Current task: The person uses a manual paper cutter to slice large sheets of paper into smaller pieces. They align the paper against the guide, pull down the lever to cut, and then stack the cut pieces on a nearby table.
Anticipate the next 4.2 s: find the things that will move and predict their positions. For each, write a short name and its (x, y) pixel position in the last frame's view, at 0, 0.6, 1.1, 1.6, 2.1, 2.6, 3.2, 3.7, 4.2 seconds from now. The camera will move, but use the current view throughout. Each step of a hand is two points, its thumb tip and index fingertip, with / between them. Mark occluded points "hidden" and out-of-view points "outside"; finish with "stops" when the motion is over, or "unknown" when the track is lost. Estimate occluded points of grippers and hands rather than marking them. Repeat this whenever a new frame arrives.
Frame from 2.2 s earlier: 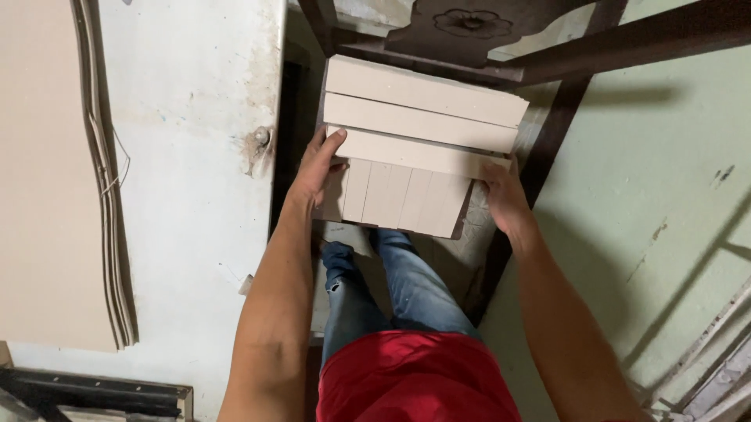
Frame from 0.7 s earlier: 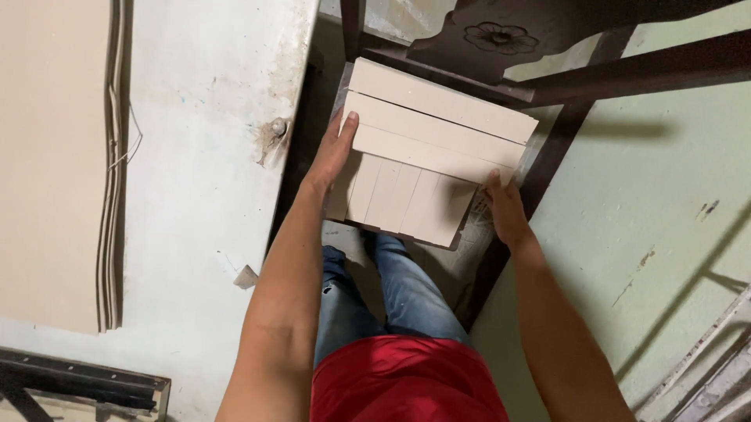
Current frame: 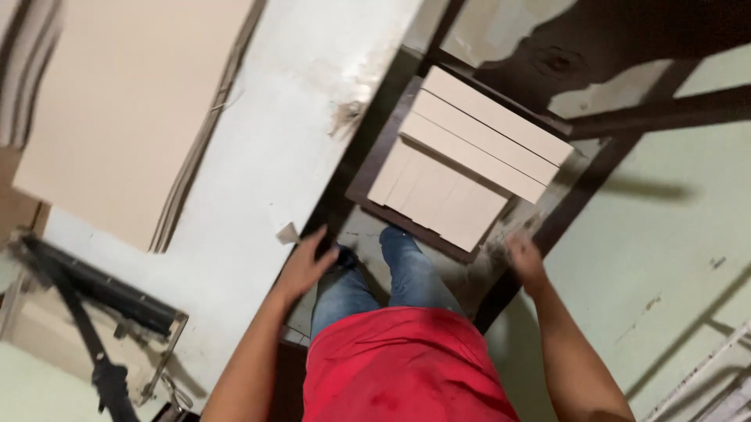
batch of large cardboard sheets: (14, 41) (14, 41) (14, 41) (14, 41) (14, 41) (14, 41) outside outside outside
left hand: (338, 250)/(326, 227) (219, 352)/(200, 316) (48, 380)/(26, 354) (17, 257)/(27, 249) outside/(10, 132) outside outside outside outside
right hand: (509, 237)/(512, 237) (399, 260)/(413, 251) (316, 269)/(334, 249) (128, 159)/(123, 123) (116, 128)/(115, 90) (114, 126)/(114, 90) (104, 124)/(105, 89) (108, 124)/(104, 89) (111, 123)/(102, 85)

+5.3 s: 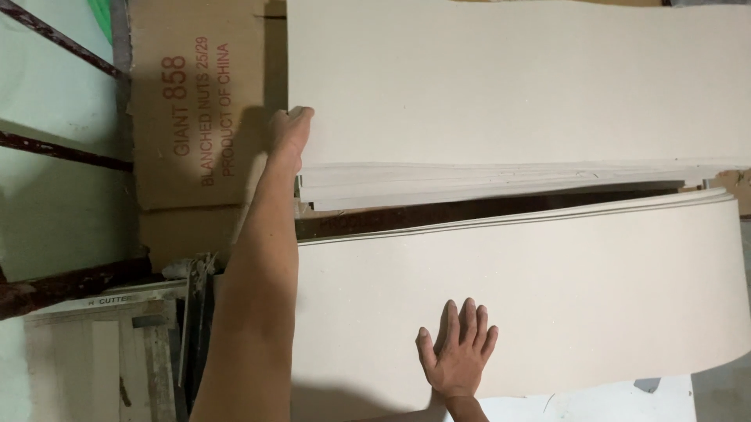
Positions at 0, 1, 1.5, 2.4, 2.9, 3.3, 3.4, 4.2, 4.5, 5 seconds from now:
batch of large cardboard sheets: (522, 82) (540, 101) (567, 153) (539, 280) (531, 294) (516, 297) (510, 299) (495, 300) (496, 300) (521, 326)
left hand: (309, 114)/(304, 124) (331, 101)/(319, 105) (446, 231)/(413, 191) (327, 360)/(288, 342) (318, 359)/(283, 344) (307, 369)/(278, 351) (307, 378)/(284, 363) (323, 361)/(288, 342) (316, 359)/(282, 336) (348, 255)/(333, 233)
right hand: (424, 333)/(452, 305) (423, 332)/(450, 304) (654, 222)/(597, 211) (594, 335)/(571, 326) (606, 343)/(587, 324) (583, 364)/(584, 360) (585, 361)/(584, 355) (599, 360)/(586, 363) (601, 366)/(587, 373) outside/(440, 394)

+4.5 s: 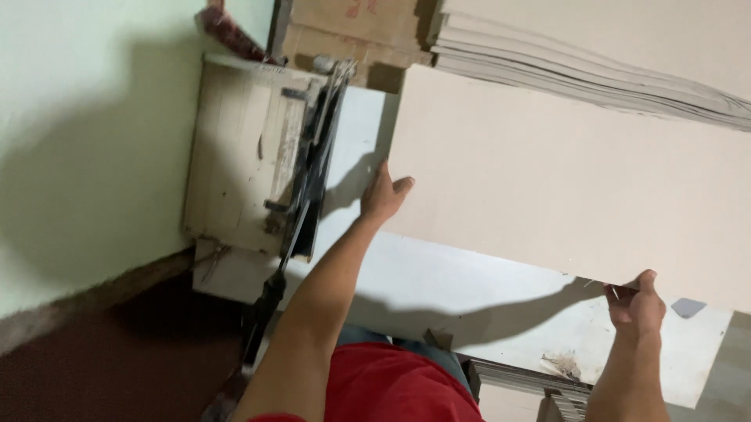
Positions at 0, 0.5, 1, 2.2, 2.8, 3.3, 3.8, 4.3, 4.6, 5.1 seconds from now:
batch of large cardboard sheets: (581, 182) (611, 183) (597, 179) (570, 220) (589, 203) (600, 203) (610, 208) (541, 130) stops
large cardboard sheet: hidden hidden hidden (570, 220) (588, 200) (597, 199) (604, 202) (589, 195) (597, 204) (594, 195)
left hand: (409, 177)/(383, 156) (476, 84)/(462, 71) (459, 87)/(457, 58) (237, 280)/(245, 253) (398, 225)/(384, 208) (404, 216)/(383, 211) (396, 216)/(372, 209) (388, 205)/(390, 205) (396, 205)/(399, 206) (402, 194)/(405, 190)
right hand: (652, 270)/(634, 276) (517, 263)/(501, 239) (525, 246)/(492, 228) (441, 259)/(455, 254) (461, 246)/(455, 246) (459, 245)/(462, 244) (466, 249)/(474, 249) (470, 246)/(474, 249) (476, 245)/(468, 248) (474, 238)/(459, 245)

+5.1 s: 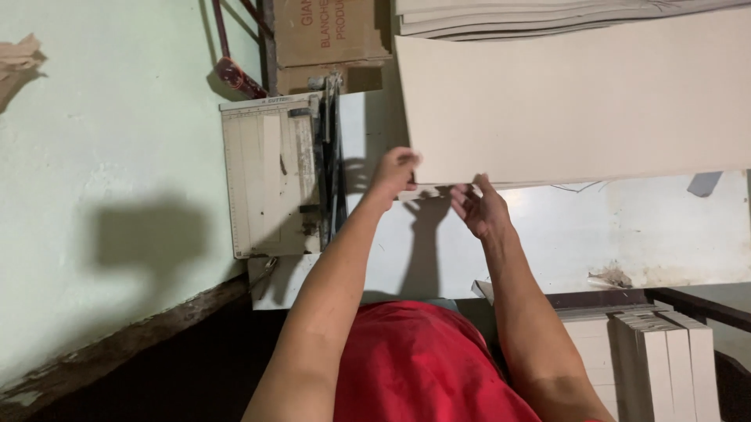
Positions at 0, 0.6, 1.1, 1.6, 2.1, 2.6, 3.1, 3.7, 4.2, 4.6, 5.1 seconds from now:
large cardboard sheet: (575, 105) (555, 121) (519, 181) (497, 160) (505, 157) stops
single cardboard strip: (272, 168) (272, 168) (272, 168) (272, 168) (273, 170) (248, 116) (530, 350) (651, 395) (664, 394) (658, 389) (656, 382)
left hand: (413, 152)/(414, 153) (282, 224)/(284, 217) (273, 274)/(276, 270) (269, 250)/(266, 241) (277, 226)/(258, 218) (260, 196)/(254, 187) (449, 336)/(456, 324) (622, 323)/(632, 312) (644, 325)/(654, 311) (633, 322)/(638, 305) (629, 333)/(633, 307)
right hand: (485, 172)/(475, 185) (458, 203)/(464, 213) (389, 237)/(391, 253) (374, 223)/(372, 235) (385, 256)/(394, 259) (412, 320)/(416, 315) (588, 370)/(581, 358) outside outside outside outside

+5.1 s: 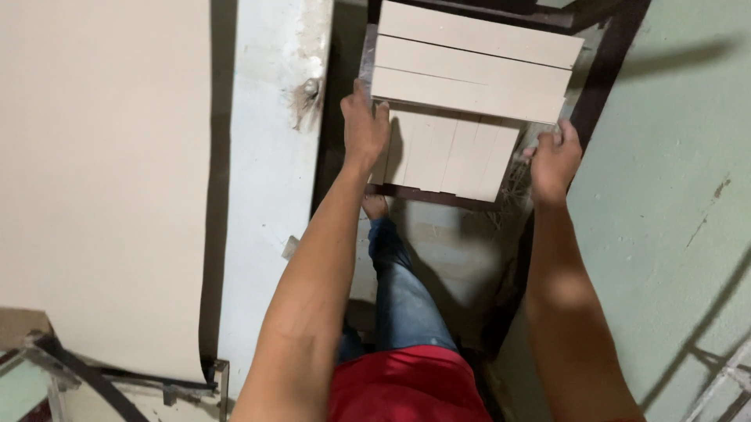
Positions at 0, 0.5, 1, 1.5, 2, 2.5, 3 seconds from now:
large cardboard sheet: (117, 182) (117, 182) (117, 182) (121, 226) (80, 285) (51, 336) (12, 385)
left hand: (382, 108)/(357, 85) (291, 365)/(282, 330) outside outside outside (154, 394)/(112, 386) (175, 378)/(126, 369)
right hand: (547, 137)/(560, 126) (412, 262)/(419, 250) (250, 289)/(265, 266) (198, 299)/(210, 279) (189, 318)/(197, 309) (181, 326)/(188, 320) outside

